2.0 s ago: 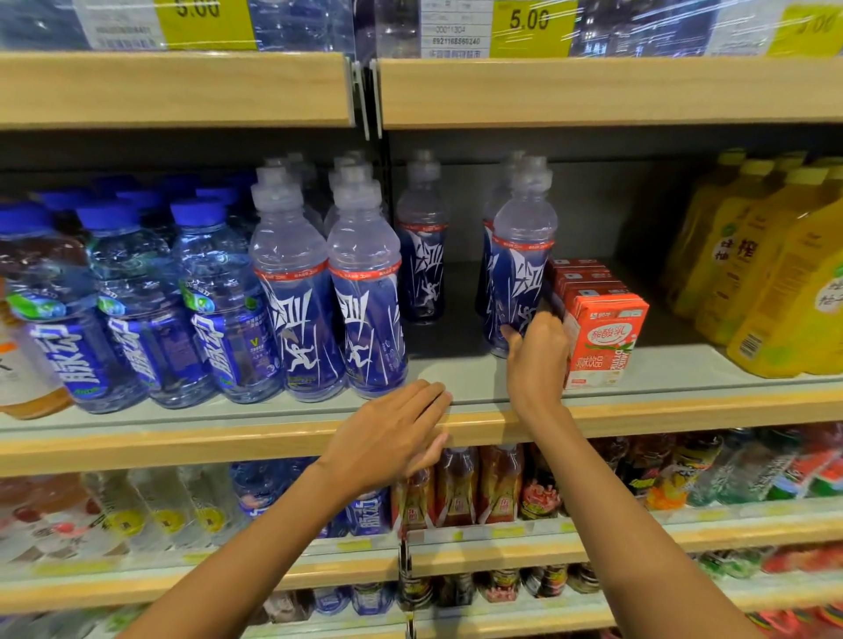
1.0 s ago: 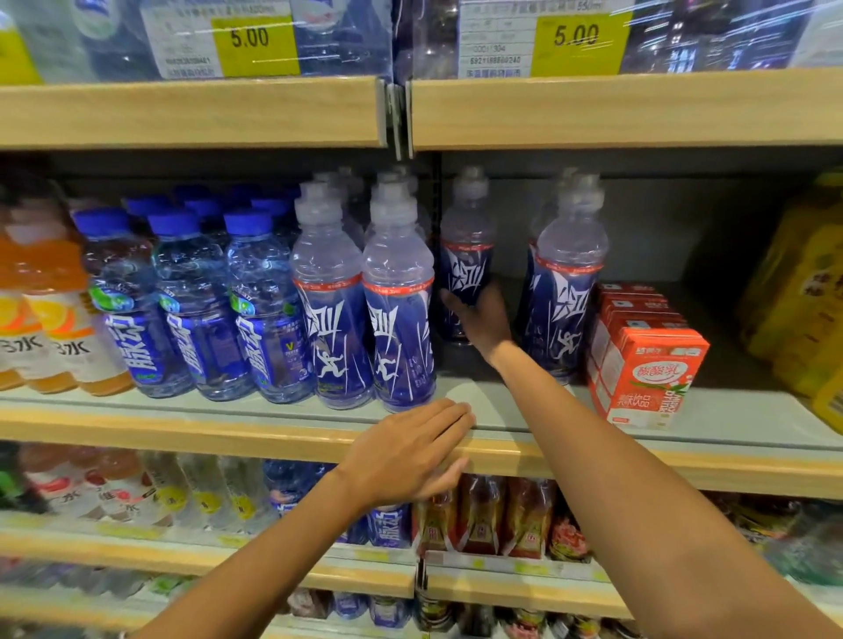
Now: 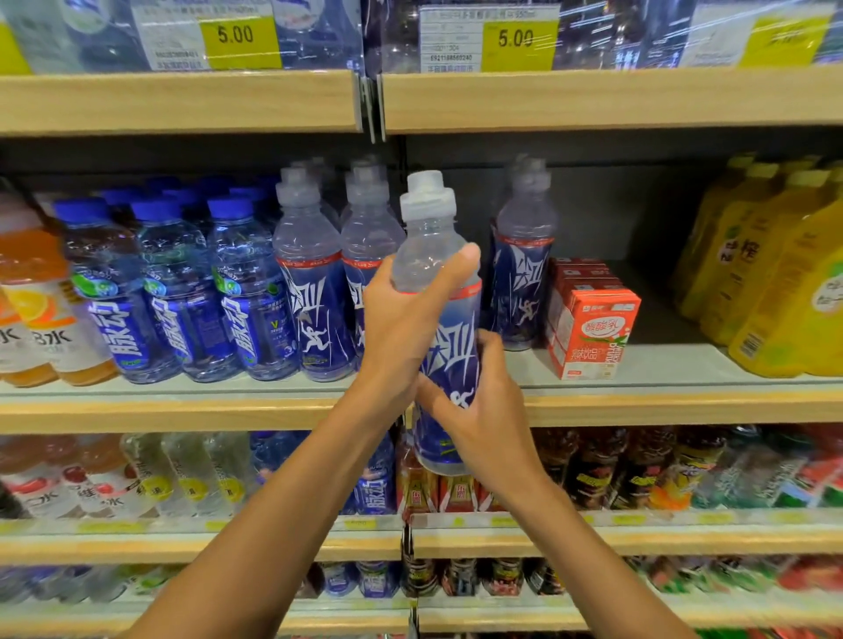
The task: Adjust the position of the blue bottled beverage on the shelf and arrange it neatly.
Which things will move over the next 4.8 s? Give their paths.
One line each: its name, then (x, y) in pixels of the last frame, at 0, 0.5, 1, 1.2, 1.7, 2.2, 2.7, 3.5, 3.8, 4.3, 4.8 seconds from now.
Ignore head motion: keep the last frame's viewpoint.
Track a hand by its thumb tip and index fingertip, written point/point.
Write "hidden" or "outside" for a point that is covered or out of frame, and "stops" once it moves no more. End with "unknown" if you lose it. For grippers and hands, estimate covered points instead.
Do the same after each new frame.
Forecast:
blue-label sports drink bottle with white cap: (441, 325) (432, 325) (459, 325) (453, 324) (451, 320) (469, 312) (458, 311) (530, 304) (537, 292) (538, 282) (535, 277)
left hand: (473, 254)/(449, 246) (422, 221)/(486, 238) (428, 231)/(443, 243) (483, 237)/(448, 231) (461, 239)/(474, 226) (444, 228)/(446, 240) (469, 224)/(459, 219) (456, 326)/(467, 322) (465, 399)/(457, 378) (464, 401)/(460, 383) (458, 399)/(456, 382)
right hand: (410, 377)/(445, 338) (437, 400)/(381, 392) (428, 406)/(438, 371) (420, 399)/(451, 354) (473, 422)/(424, 388) (434, 398)/(460, 361) (441, 392)/(469, 343) (490, 352)/(518, 322) (498, 338)/(536, 313) (505, 362)/(555, 327) (509, 356)/(557, 321)

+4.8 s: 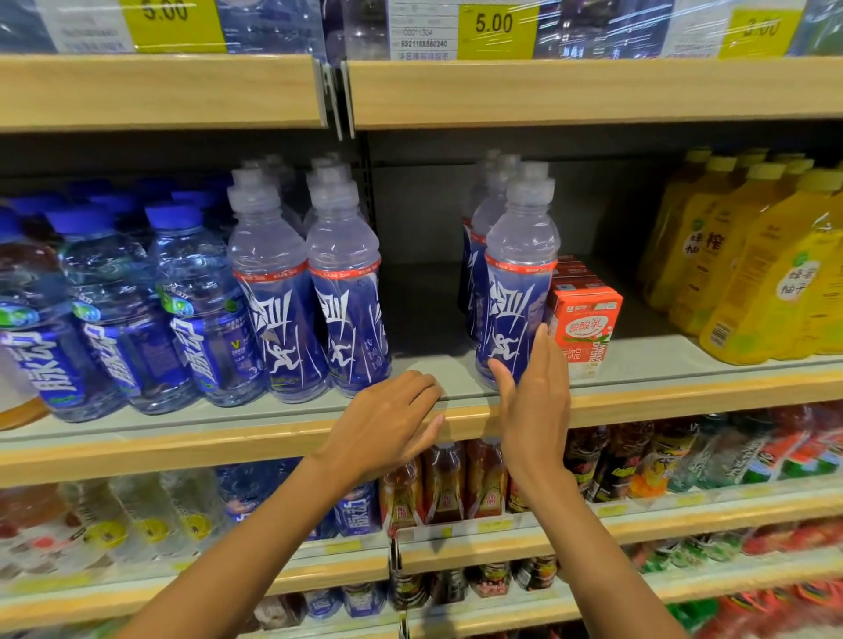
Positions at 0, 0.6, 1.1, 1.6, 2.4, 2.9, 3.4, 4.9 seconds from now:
blue-label sports drink bottle with white cap: (348, 285) (349, 283) (361, 292) (307, 361) (323, 386) (368, 338) (348, 340) (334, 348)
left hand: (444, 413)/(440, 393) (320, 432)/(327, 405) (322, 438)/(323, 406) (282, 273)/(312, 266) (305, 256)/(372, 255) (389, 249)/(364, 246) (349, 231)/(388, 248) (324, 244)/(381, 234)
right hand: (493, 362)/(540, 322) (327, 343)/(366, 321) (339, 343)/(371, 319) (289, 434)/(315, 382) (332, 454)/(301, 442) (342, 402)/(387, 373) (404, 371)/(333, 397) (332, 407)/(335, 371)

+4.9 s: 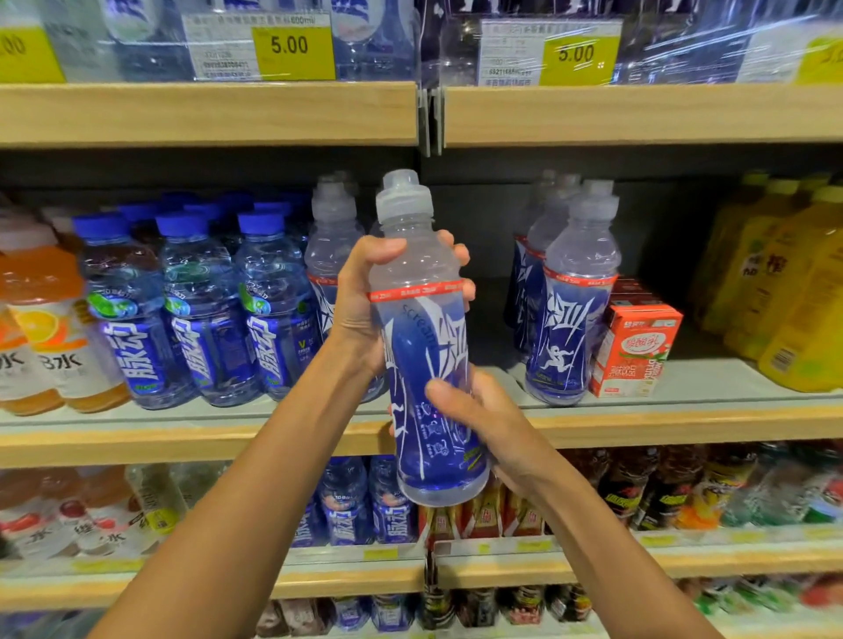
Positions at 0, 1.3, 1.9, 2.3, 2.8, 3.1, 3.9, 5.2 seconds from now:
blue-label sports drink bottle with white cap: (425, 343) (474, 280) (475, 270) (482, 260) stops
blue-label sports drink bottle with white cap: (375, 256) (375, 256) (375, 256) (389, 266) (402, 275) (427, 298) (410, 370) (462, 345)
left hand: (420, 248)/(461, 243) (416, 431)/(414, 402) (396, 431)/(400, 406) (397, 436)/(402, 407) (397, 437)/(399, 404) (403, 427)/(401, 412) (425, 278)/(416, 273) (435, 231)/(457, 246)
right hand: (411, 402)/(403, 371) (443, 325)/(472, 324) (461, 338)/(489, 312) (385, 314)/(419, 295) (390, 315)/(418, 300) (412, 337)/(442, 320) (387, 412)/(409, 362) (484, 386)/(439, 371)

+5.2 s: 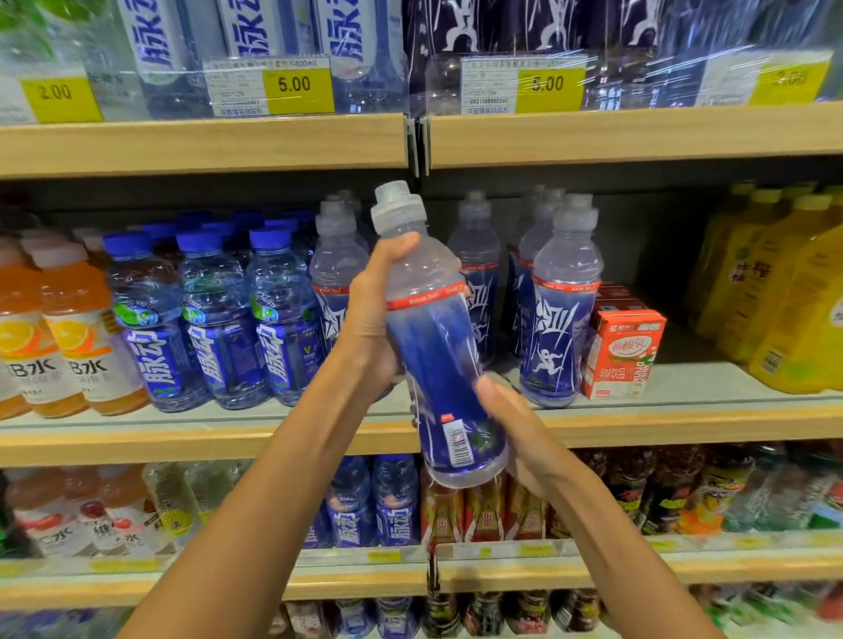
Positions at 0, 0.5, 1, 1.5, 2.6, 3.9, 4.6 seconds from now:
blue-label sports drink bottle with white cap: (437, 339) (446, 333) (442, 317) (434, 352) (468, 305) (484, 282) (484, 282)
blue-label sports drink bottle with white cap: (337, 281) (337, 281) (337, 281) (337, 281) (337, 281) (337, 281) (340, 305)
left hand: (424, 243)/(446, 256) (414, 225)/(457, 255) (462, 234)/(450, 233) (427, 259)/(471, 266) (421, 438)/(421, 410) (334, 424)/(332, 409) (331, 428)/(326, 413)
right hand: (468, 381)/(431, 371) (446, 424)/(429, 388) (409, 406)/(444, 354) (415, 406)/(420, 363) (440, 367)/(488, 335) (420, 346)/(441, 324) (354, 344)/(382, 331)

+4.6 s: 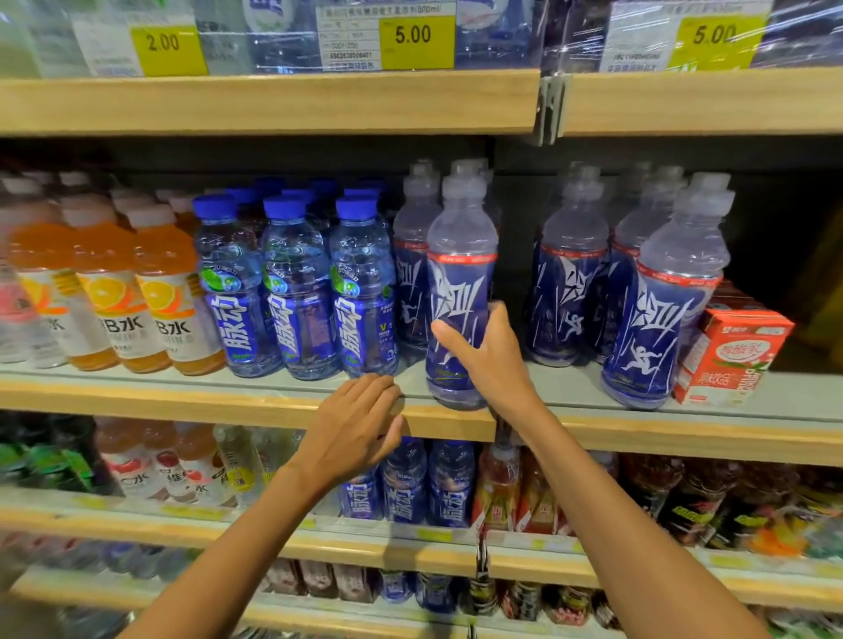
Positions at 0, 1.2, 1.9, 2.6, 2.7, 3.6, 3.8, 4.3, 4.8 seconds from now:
blue-label sports drink bottle with white cap: (461, 287) (554, 344) (548, 326) (534, 325) (542, 321) (543, 333) (543, 331) (586, 305) (584, 299)
left hand: (403, 409)/(395, 393) (537, 227)/(580, 242) (554, 247)/(545, 247) (540, 233)/(519, 244) (515, 227)/(515, 249) (556, 230)/(576, 238) (551, 237)/(562, 245) (487, 395)/(479, 383) (485, 406)/(476, 393)
right hand: (434, 325)/(461, 313) (540, 416)/(476, 402) (501, 404)/(535, 366) (503, 410)/(516, 374) (500, 399)/(530, 368) (509, 408)/(513, 363) (501, 396)/(526, 358) (539, 354)/(577, 342) (549, 376)/(597, 345)

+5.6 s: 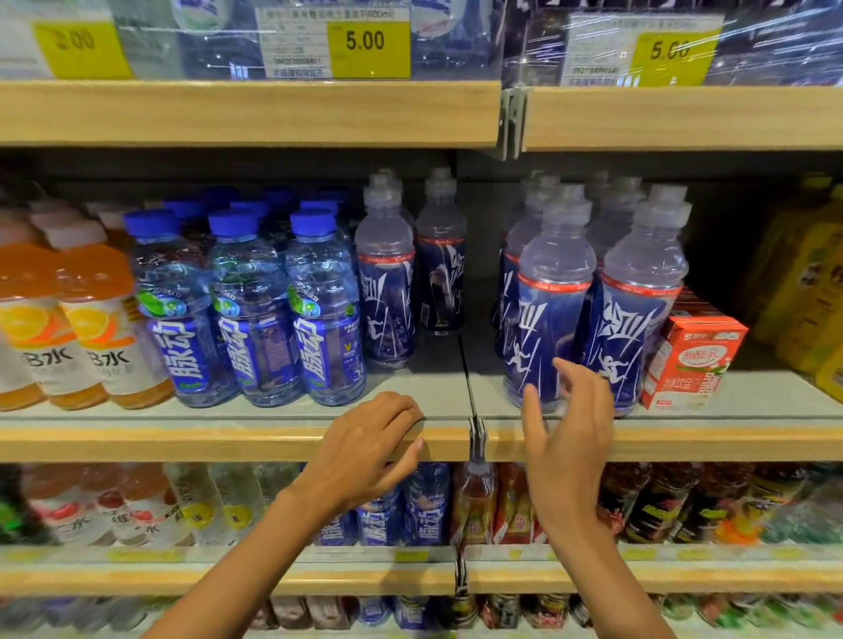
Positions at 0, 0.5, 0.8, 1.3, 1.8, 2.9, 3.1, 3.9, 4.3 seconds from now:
blue-label sports drink bottle with white cap: (441, 253) (441, 251) (442, 252) (447, 287) (452, 364) (436, 351) (413, 342) (420, 335) (456, 316)
left hand: (422, 437)/(418, 420) (425, 436)/(409, 415) (425, 436)/(407, 412) (425, 435)/(404, 416) (436, 266)/(448, 279) (441, 269)/(438, 265) (432, 252)/(417, 251) (399, 215)/(458, 246) (475, 227)/(453, 241)
right hand: (527, 387)/(554, 361) (428, 312)/(460, 296) (428, 304)/(455, 284) (426, 333)/(459, 325) (425, 430)/(450, 383) (401, 441)/(428, 395) (377, 429)/(425, 381) (405, 445)/(400, 400) (409, 408)/(456, 364)

